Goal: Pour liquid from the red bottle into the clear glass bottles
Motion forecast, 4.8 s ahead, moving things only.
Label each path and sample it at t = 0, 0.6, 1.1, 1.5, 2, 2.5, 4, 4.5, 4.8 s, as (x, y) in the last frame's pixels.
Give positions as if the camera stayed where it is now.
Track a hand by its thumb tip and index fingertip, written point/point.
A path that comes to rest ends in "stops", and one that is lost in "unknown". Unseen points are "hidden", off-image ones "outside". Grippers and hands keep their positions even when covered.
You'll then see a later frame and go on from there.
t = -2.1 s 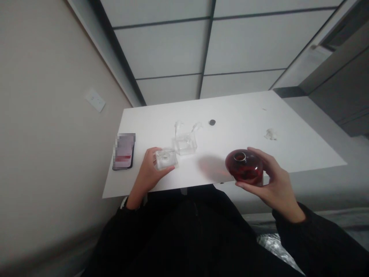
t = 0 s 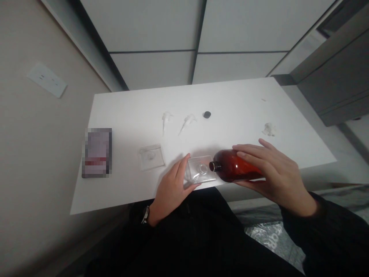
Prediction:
right hand: (231, 174)/(235, 154) (233, 172)/(228, 156) (235, 172)/(227, 155) (236, 171)/(226, 156) (238, 171)/(228, 156) (240, 170)/(228, 154) (241, 168)/(236, 155) stops

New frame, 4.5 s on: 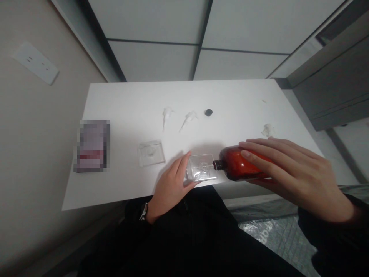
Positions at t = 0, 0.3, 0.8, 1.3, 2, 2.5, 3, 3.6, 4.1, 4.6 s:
red bottle: (243, 163) (244, 163) (245, 163) (247, 163) (252, 163) (251, 162) (252, 163) (250, 162) (249, 163) (246, 163)
right hand: (245, 168)/(237, 154) (245, 168)/(238, 154) (245, 167)/(237, 153) (249, 165)/(237, 153) (259, 163)/(240, 154) (264, 159)/(242, 154) stops

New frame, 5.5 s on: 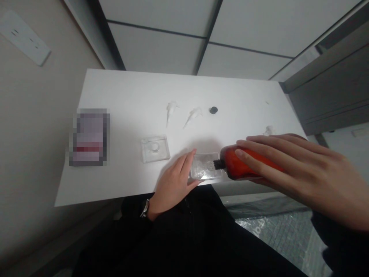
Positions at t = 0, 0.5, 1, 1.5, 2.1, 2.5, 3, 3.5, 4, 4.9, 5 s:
red bottle: (251, 162) (248, 162) (247, 163) (256, 172) (260, 163) (236, 139) (236, 137) (229, 136) (226, 134) stops
clear square glass bottle: (156, 149) (156, 149) (156, 149) (156, 149) (156, 149) (156, 149) (159, 148) (171, 143) (171, 138) stops
clear square glass bottle: (206, 166) (206, 166) (205, 166) (202, 163) (200, 160) (191, 147) (184, 138) stops
black bottle cap: (213, 110) (213, 110) (213, 110) (213, 110) (213, 110) (213, 110) (213, 110) (213, 110) (213, 110) (229, 105) (252, 102)
left hand: (197, 180)/(197, 150) (197, 180)/(197, 150) (197, 179)/(197, 150) (201, 179)/(199, 151) (203, 178)/(207, 158) (195, 160)/(205, 134) (169, 157)/(163, 117) (181, 157)/(185, 120) (178, 149)/(183, 115) (177, 148)/(181, 111) (178, 148)/(180, 111)
right hand: (273, 159)/(237, 155) (281, 159)/(233, 157) (274, 167)/(225, 159) (255, 167)/(230, 162) (240, 167)/(251, 138) (223, 145)/(233, 121) (227, 150)/(246, 126) (224, 149)/(235, 130) (254, 130)/(249, 126) (225, 109)/(222, 101) (247, 107)/(249, 93)

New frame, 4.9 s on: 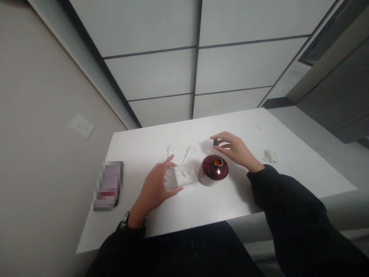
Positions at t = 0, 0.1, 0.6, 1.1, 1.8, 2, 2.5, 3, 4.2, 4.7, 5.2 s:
black bottle cap: (216, 142) (227, 141) (218, 164) (216, 160) stops
white pump dispenser top: (170, 149) (170, 149) (170, 149) (170, 149) (170, 149) (170, 149) (167, 150) (153, 140) (160, 170) (163, 174) (163, 174)
white pump dispenser top: (190, 151) (190, 151) (190, 151) (190, 151) (190, 151) (190, 151) (190, 151) (194, 147) (185, 167) stops
left hand: (178, 186)/(174, 156) (178, 186)/(174, 156) (178, 186)/(173, 155) (178, 186)/(172, 155) (179, 186)/(172, 155) (181, 187)/(172, 153) (171, 148)/(170, 142) (160, 142)/(157, 134) (172, 180)/(165, 168) (165, 208)/(153, 186) (168, 203)/(156, 184)
right hand: (213, 146)/(209, 140) (223, 147)/(221, 136) (214, 168)/(213, 163) (210, 168)/(215, 154) (214, 165)/(213, 152) (211, 167)/(209, 155) (199, 148)/(194, 139) (196, 148)/(197, 146) (191, 172)/(180, 175) (249, 186)/(245, 178) (233, 184)/(237, 168)

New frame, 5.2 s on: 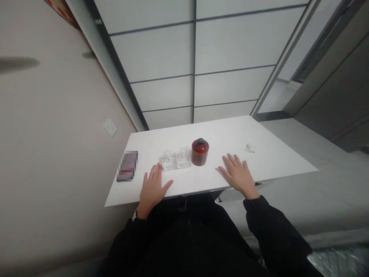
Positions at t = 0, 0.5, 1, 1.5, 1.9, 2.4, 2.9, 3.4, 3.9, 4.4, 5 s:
red bottle: (199, 152) (199, 152) (199, 152) (199, 152) (199, 152) (201, 147) (201, 137) stops
clear square glass bottle: (168, 161) (168, 161) (168, 161) (168, 161) (168, 161) (171, 160) (175, 154) stops
black bottle cap: (201, 142) (201, 142) (201, 142) (201, 142) (201, 142) (201, 142) (201, 142) (204, 135) stops
left hand: (170, 179)/(162, 166) (170, 178)/(162, 165) (168, 181)/(156, 163) (177, 170)/(154, 155) (176, 166)/(153, 145) (180, 164)/(167, 137) (183, 158)/(173, 133) (183, 160)/(171, 131) stops
right hand: (220, 166)/(224, 156) (217, 166)/(224, 154) (216, 168)/(223, 154) (218, 167)/(227, 152) (210, 164)/(216, 147) (199, 155)/(197, 137) (200, 143)/(195, 128) (201, 134)/(200, 130) (204, 132)/(201, 129) (207, 130)/(197, 132) (202, 134)/(198, 130)

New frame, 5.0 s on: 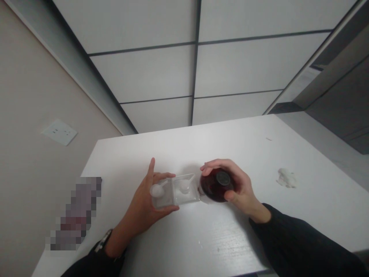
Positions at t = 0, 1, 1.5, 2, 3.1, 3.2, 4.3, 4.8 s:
black bottle cap: (223, 178) (226, 155) (210, 166) (209, 167) (208, 168) (208, 168) (206, 172) (206, 172)
white pump dispenser top: (157, 190) (157, 190) (156, 190) (140, 184) (141, 186) (143, 186) (145, 166) (155, 166)
left hand: (176, 204)/(151, 157) (177, 206)/(153, 159) (157, 197)/(161, 183) (141, 194)/(138, 178) (141, 197)/(140, 179) (144, 196)/(142, 180) (145, 171)/(142, 165) (153, 170)/(148, 156)
right hand: (223, 195)/(209, 171) (219, 158)/(225, 150) (213, 168)/(205, 165) (212, 173)/(205, 161) (209, 169)/(205, 164) (210, 169)/(205, 164) (212, 182)/(206, 165) unknown

